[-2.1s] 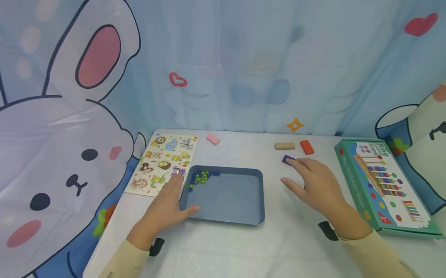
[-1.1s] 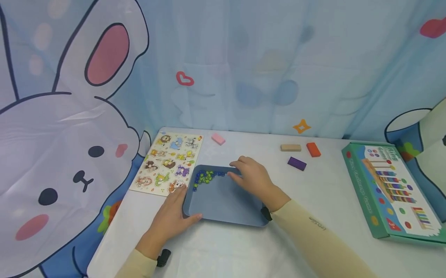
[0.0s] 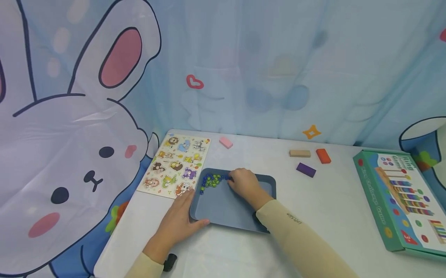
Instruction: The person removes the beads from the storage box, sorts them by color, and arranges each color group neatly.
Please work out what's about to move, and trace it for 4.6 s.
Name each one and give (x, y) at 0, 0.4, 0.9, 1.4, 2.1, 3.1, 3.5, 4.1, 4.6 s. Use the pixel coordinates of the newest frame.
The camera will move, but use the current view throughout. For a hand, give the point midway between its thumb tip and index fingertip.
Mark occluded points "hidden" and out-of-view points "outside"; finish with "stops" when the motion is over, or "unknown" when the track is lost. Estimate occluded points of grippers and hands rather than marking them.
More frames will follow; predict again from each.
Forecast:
blue bead: (230, 178) (231, 179) (237, 173) (259, 164) (287, 182) (288, 191) (290, 195) stops
right hand: (235, 182) (237, 182) (244, 175) (267, 166) (294, 185) (296, 194) (297, 189) (289, 178) (258, 170)

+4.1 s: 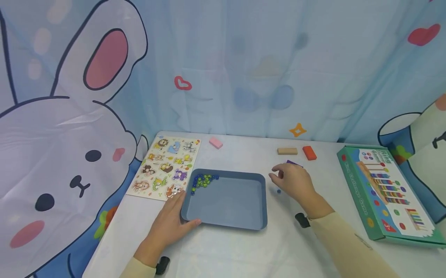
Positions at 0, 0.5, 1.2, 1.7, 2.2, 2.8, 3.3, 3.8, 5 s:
blue bead: (217, 178) (217, 178) (217, 178) (217, 178) (219, 178) (225, 172) (244, 166) (272, 170) (283, 191)
right hand: (278, 175) (248, 168) (224, 177) (224, 180) (226, 181) (231, 174) (250, 168) (277, 172) (289, 194)

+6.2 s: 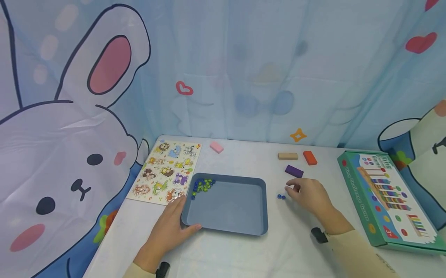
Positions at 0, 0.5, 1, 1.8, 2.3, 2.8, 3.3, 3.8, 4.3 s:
green bead: hidden hidden hidden hidden hidden (206, 189) (219, 183) (249, 185) (269, 196)
right hand: (292, 189) (270, 176) (233, 177) (212, 189) (211, 192) (213, 190) (226, 184) (256, 187) (277, 198)

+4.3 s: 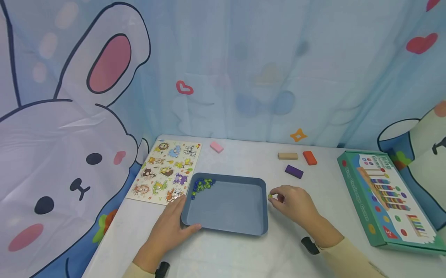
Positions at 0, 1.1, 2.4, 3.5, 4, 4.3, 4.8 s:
green bead: (270, 196) (279, 214) stops
right hand: (277, 198) (285, 216) (271, 186) (217, 182) (214, 186) (214, 187) (215, 191)

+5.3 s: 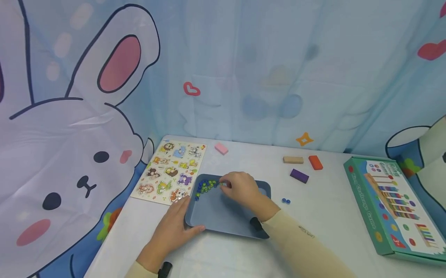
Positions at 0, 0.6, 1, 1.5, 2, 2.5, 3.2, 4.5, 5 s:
green bead: (221, 184) (255, 185) (273, 195) (286, 205) (288, 215) (287, 219) stops
right hand: (227, 185) (261, 188) (280, 198) (292, 208) (295, 217) (293, 222) (296, 207) (228, 182) (222, 185)

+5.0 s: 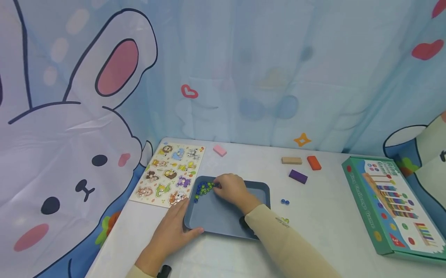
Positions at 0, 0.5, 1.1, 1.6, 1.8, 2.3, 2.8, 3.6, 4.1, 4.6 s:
blue bead: (215, 185) (215, 186) (216, 188) (227, 181) (239, 180) (274, 184) (289, 194) (291, 203) stops
right hand: (221, 186) (220, 188) (221, 191) (234, 184) (246, 181) (281, 186) (295, 198) (298, 206) (299, 201) (281, 184)

